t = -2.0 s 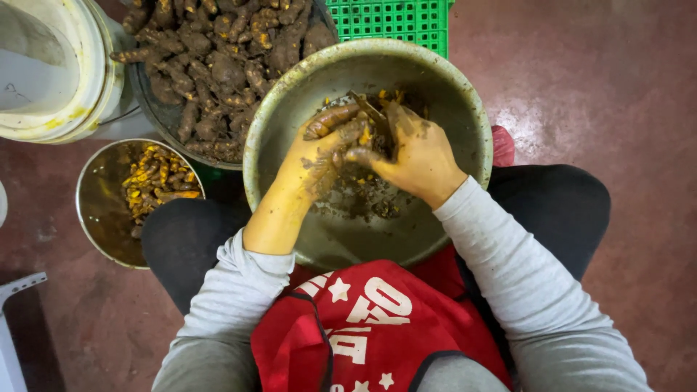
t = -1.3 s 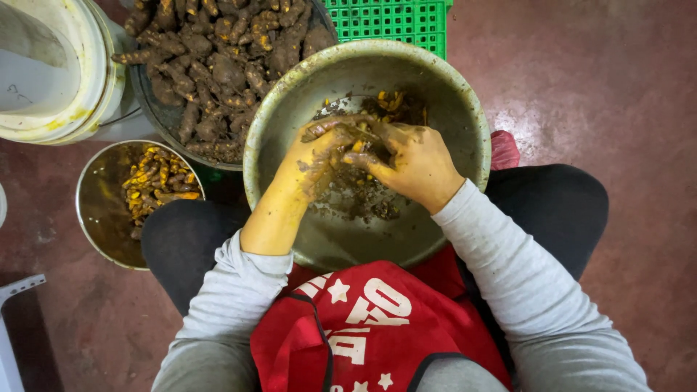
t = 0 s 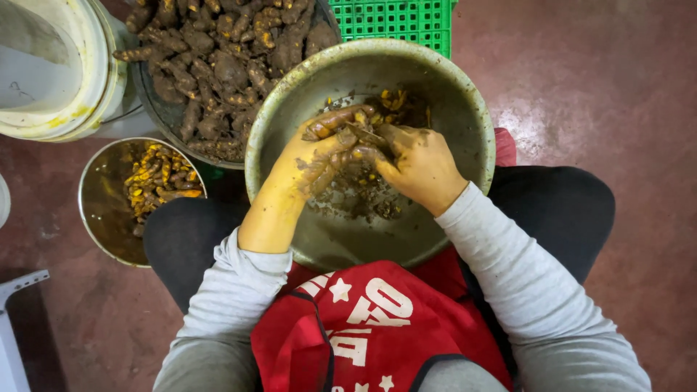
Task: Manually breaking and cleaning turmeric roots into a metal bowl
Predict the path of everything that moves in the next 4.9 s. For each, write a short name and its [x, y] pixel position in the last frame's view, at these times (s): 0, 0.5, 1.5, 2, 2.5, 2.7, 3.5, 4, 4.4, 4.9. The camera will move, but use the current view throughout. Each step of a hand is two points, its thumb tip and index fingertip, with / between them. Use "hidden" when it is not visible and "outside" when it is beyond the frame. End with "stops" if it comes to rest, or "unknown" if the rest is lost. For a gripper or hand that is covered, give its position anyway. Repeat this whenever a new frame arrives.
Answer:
small knife: [370, 136] [376, 121] [379, 136] [378, 119] [383, 126] [383, 126] [378, 122] [378, 137] [381, 122] [384, 123]
muddy turmeric root: [348, 142] [358, 143] [357, 145] [360, 136] [369, 139] [364, 140] [362, 142] [353, 139] [363, 140] [364, 140]
left hand: [369, 123]/[369, 105] [356, 132]/[362, 119] [359, 137]/[371, 116] [371, 129]/[367, 115] [376, 125]/[381, 110] [372, 125]/[372, 110] [362, 133]/[367, 117] [353, 127]/[365, 103] [360, 133]/[364, 117] [362, 136]/[369, 120]
right hand: [364, 148]/[377, 132] [359, 151]/[385, 118] [360, 153]/[380, 129] [361, 152]/[388, 117] [362, 151]/[383, 124] [359, 155]/[387, 118] [366, 150]/[383, 119] [368, 148]/[377, 136] [356, 152]/[386, 115] [359, 152]/[385, 126]

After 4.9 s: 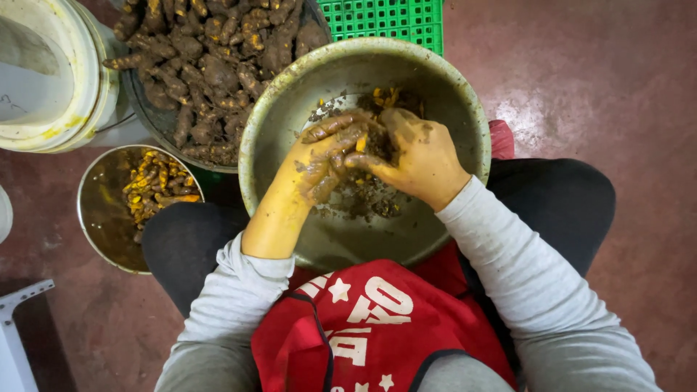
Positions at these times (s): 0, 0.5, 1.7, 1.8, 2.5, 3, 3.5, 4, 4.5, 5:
small knife: [376, 123] [378, 109] [362, 117] [359, 121] [356, 123] [362, 118] [357, 115] [353, 119] [350, 118] [361, 164]
muddy turmeric root: [357, 140] [347, 125] [334, 131] [331, 131] [326, 136] [329, 139] [329, 131] [329, 134] [329, 135] [111, 175]
left hand: [355, 136]/[362, 120] [348, 120]/[348, 102] [356, 133]/[348, 114] [356, 134]/[348, 115] [353, 137]/[344, 120] [355, 137]/[348, 127] [358, 134]/[344, 116] [352, 139]/[342, 124] [349, 142]/[344, 128] [138, 161]/[125, 162]
right hand: [352, 153]/[377, 126] [376, 129]/[380, 106] [365, 128]/[352, 92] [362, 128]/[352, 91] [360, 127]/[351, 92] [363, 124]/[355, 104] [364, 125]/[353, 96] [359, 134]/[349, 102] [352, 128]/[345, 108] [365, 169]/[371, 157]

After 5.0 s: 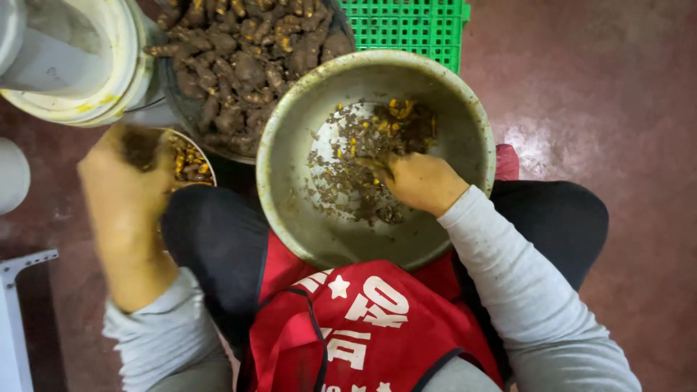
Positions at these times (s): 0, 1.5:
small knife: [372, 167] [369, 182]
left hand: [168, 138]/[155, 138] [278, 16]/outside
right hand: [375, 171]/[382, 161] [369, 193]/[381, 181]

